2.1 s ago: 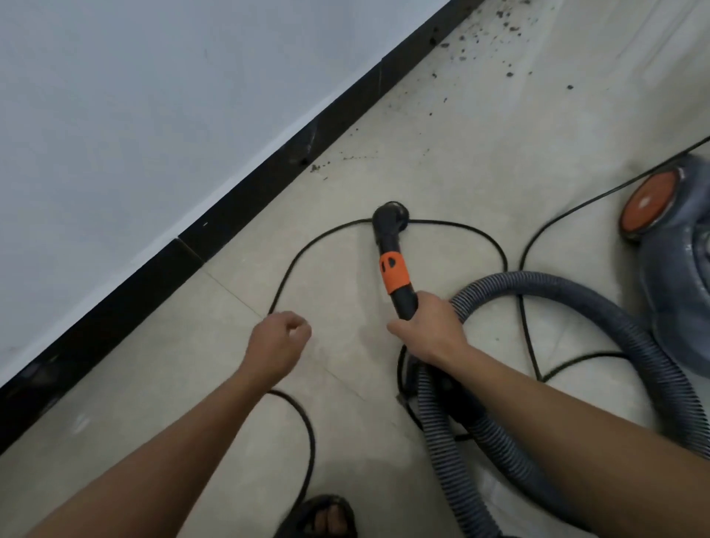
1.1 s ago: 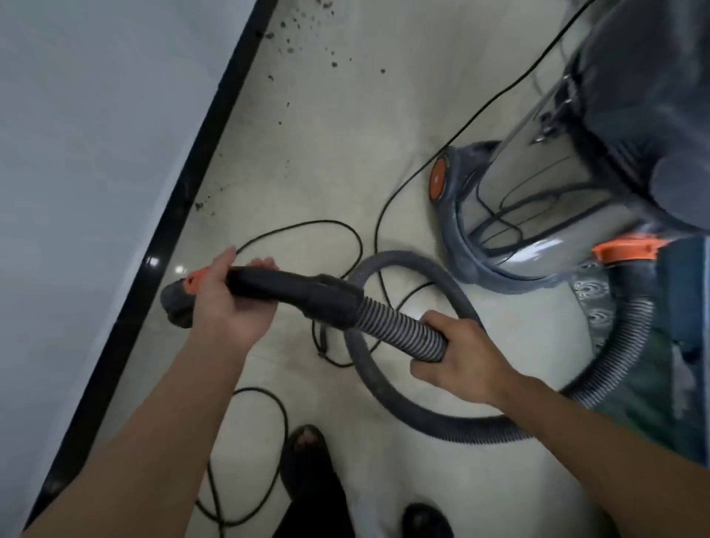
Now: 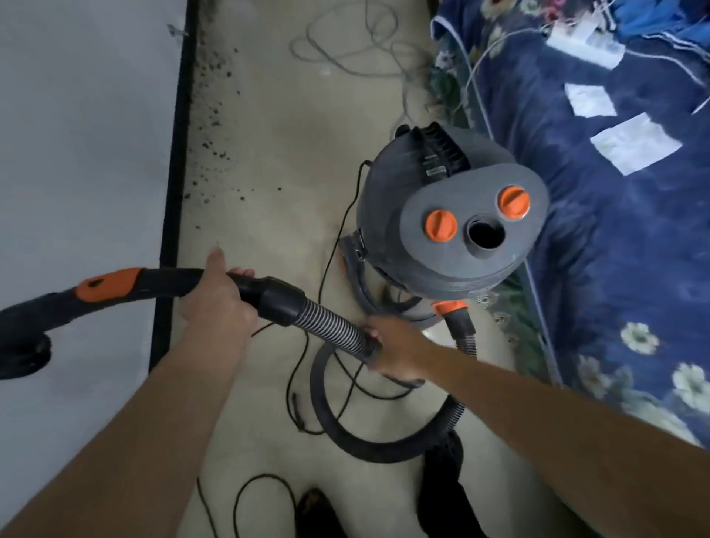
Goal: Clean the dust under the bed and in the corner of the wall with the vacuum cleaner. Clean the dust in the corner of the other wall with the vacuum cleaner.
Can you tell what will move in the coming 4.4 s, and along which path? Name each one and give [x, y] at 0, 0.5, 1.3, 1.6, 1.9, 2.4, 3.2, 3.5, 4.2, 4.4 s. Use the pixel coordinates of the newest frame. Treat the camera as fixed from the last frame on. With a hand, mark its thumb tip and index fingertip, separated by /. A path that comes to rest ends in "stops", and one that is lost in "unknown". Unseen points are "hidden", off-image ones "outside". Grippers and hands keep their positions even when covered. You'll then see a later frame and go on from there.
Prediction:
vacuum hose with black and orange brush handle: [177, 282] [61, 287] [141, 195] [179, 206] [188, 194] [169, 248] [87, 429] [92, 476] [179, 336] [192, 323]
grey canister vacuum cleaner with orange knobs: [438, 222] [438, 222] [435, 234] [430, 206] [419, 173] [420, 152] [439, 175] stops
left hand: [223, 242]/[228, 261] [153, 226]/[154, 227] [179, 255]/[143, 262] [196, 248]/[173, 253] [209, 225]/[194, 235] [190, 278]/[181, 285] [122, 468]/[101, 481] [123, 508]/[103, 523] [178, 361]/[165, 365] [186, 348]/[171, 351]
right hand: [366, 366]/[360, 332] [345, 338]/[357, 332] [445, 163]/[465, 165] [434, 126]/[452, 123] [409, 82]/[427, 72] [390, 62]/[409, 52] [233, 294]/[249, 297] [242, 349]/[265, 347] [166, 303]/[186, 303] [182, 292]/[201, 290]

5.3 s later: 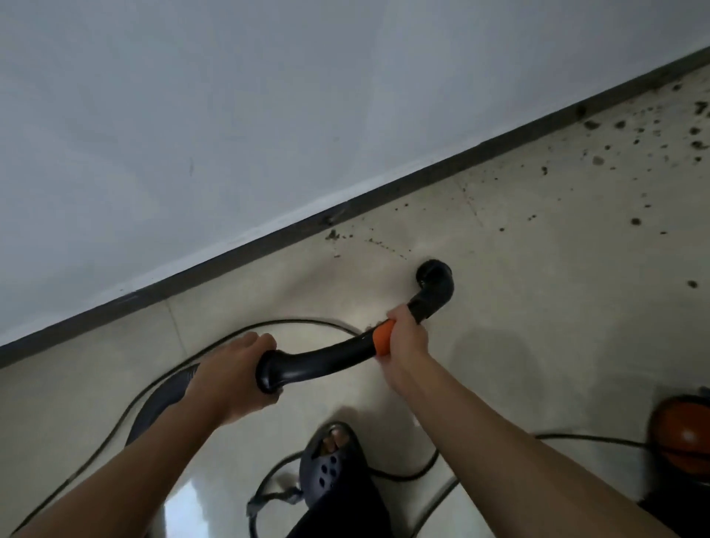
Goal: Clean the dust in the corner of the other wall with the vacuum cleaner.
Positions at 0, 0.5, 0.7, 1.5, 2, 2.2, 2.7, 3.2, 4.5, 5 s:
vacuum hose with black and orange brush handle: [342, 355] [287, 357] [268, 371] [268, 386] [319, 328] [351, 314] [361, 333] [393, 305] [434, 290] [404, 260]
left hand: [283, 387]/[278, 359] [253, 418]/[237, 400] [247, 413]/[237, 400] [226, 415]/[227, 405] [292, 363]/[284, 351] [319, 347]/[312, 332] [319, 338]/[321, 327] [362, 340]/[361, 333] [395, 292]/[400, 289] [374, 289]/[377, 280]
right hand: [381, 315]/[384, 316] [313, 296]/[320, 296] [293, 310]/[302, 309] [303, 342]/[313, 345] [350, 275]/[356, 276] [383, 266]/[387, 269] [413, 312]/[410, 315] [424, 257]/[426, 261] [491, 269]/[482, 278] [437, 216]/[435, 222]

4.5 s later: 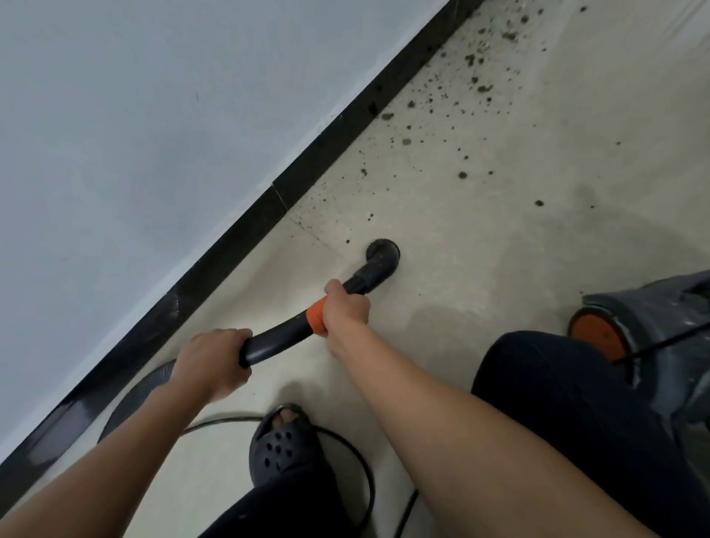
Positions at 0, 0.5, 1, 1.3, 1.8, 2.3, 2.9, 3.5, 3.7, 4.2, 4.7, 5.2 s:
vacuum hose with black and orange brush handle: [284, 335] [244, 320] [231, 361] [214, 418] [279, 359] [308, 293] [288, 295] [313, 300] [330, 270] [310, 251] [298, 289] [409, 256]
left hand: [241, 358]/[247, 351] [221, 365]/[220, 355] [191, 391]/[199, 383] [163, 418]/[181, 413] [227, 364]/[241, 360] [276, 328]/[273, 319] [267, 334]/[260, 324] [278, 328]/[276, 315] [305, 303]/[297, 293] [290, 287]/[281, 275] [267, 318]/[264, 307] [367, 264]/[365, 252]
right hand: [327, 287]/[337, 297] [255, 264]/[268, 268] [264, 306]/[280, 312] [266, 377]/[278, 391] [324, 320]/[327, 335] [330, 242]/[336, 244] [297, 239]/[305, 240] [345, 253]/[350, 257] [353, 222]/[359, 223] [320, 200]/[328, 201] [327, 236]/[333, 243] [454, 227]/[460, 234]

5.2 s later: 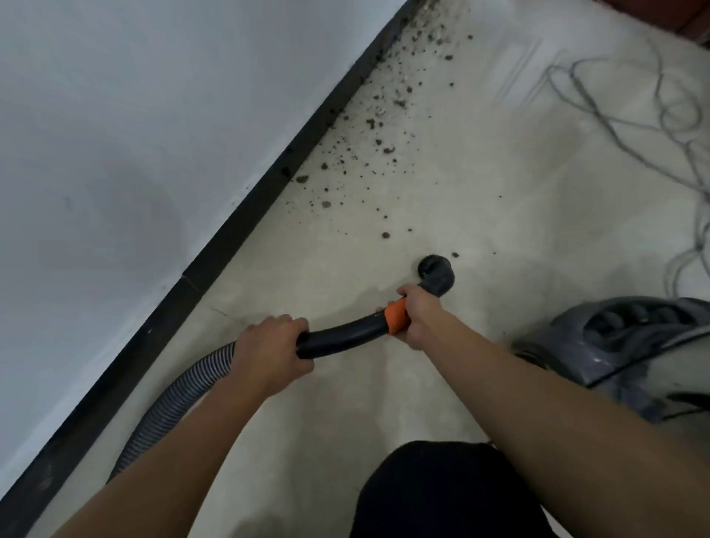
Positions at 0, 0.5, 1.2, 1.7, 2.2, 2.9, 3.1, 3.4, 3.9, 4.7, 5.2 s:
vacuum hose with black and orange brush handle: [353, 334] [403, 308] [456, 249] [421, 257] [360, 328] [332, 315] [328, 285] [326, 291] [286, 305] [294, 283] [262, 320]
left hand: [312, 354]/[306, 339] [372, 323]/[366, 308] [434, 261]/[424, 247] [391, 265]/[388, 255] [321, 334]/[324, 323] [299, 342]/[300, 329] [300, 319]/[300, 308] [298, 325]/[297, 310] [263, 350]/[260, 336] [278, 327]/[271, 313] [244, 367]/[240, 348]
right hand: [391, 294]/[395, 299] [442, 272]/[446, 280] [486, 221]/[486, 226] [458, 228]/[459, 236] [411, 300]/[410, 314] [367, 271]/[373, 283] [353, 239]/[360, 247] [348, 241]/[354, 254] [305, 246]/[316, 253] [302, 225]/[310, 231] [270, 254]/[284, 259]

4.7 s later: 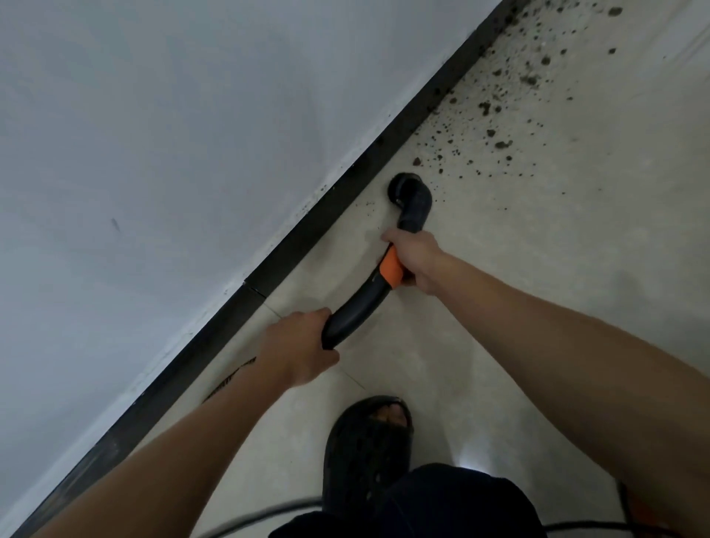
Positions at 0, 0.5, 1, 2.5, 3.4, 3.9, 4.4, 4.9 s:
vacuum hose with black and orange brush handle: [362, 303] [320, 339] [335, 302] [399, 257] [365, 263] [323, 322] [434, 246] [445, 190]
left hand: [336, 351]/[330, 333] [294, 387]/[293, 366] [309, 352]/[309, 333] [365, 299]/[374, 272] [333, 308]/[338, 290] [286, 363]/[302, 343] [395, 276]/[400, 258] [419, 222]/[418, 205]
right hand: [381, 235]/[389, 243] [340, 265]/[355, 273] [349, 238]/[359, 244] [435, 202]/[440, 213] [400, 205]/[407, 213] [376, 262]/[377, 274] [491, 200]/[486, 217] [485, 135]/[486, 151]

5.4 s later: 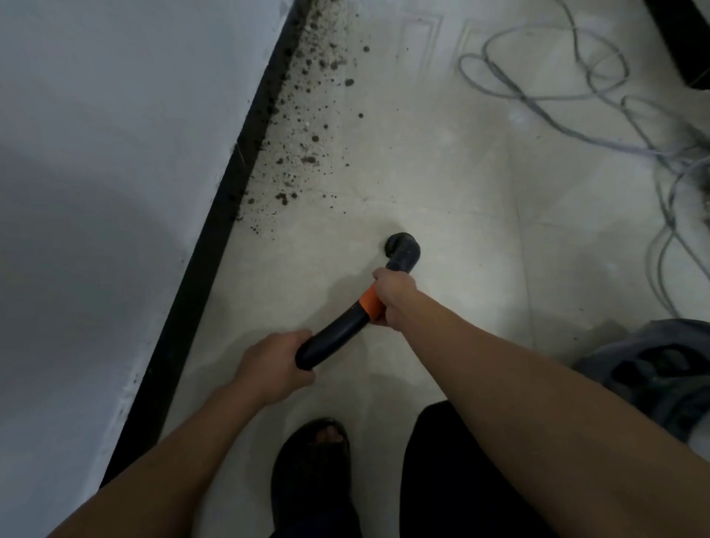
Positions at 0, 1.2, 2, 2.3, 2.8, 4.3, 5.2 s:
vacuum hose with black and orange brush handle: [339, 331] [358, 312] outside outside [209, 382] [322, 237] [311, 253]
left hand: [312, 373]/[308, 362] [327, 338]/[326, 325] outside outside [199, 436]/[185, 421] [302, 287]/[274, 277] [286, 314]/[262, 301]
right hand: [376, 274]/[380, 283] [400, 265]/[403, 276] [239, 463]/[249, 476] [188, 485]/[205, 492] [204, 338]/[215, 346] [313, 213]/[320, 225] [304, 229]/[314, 232]

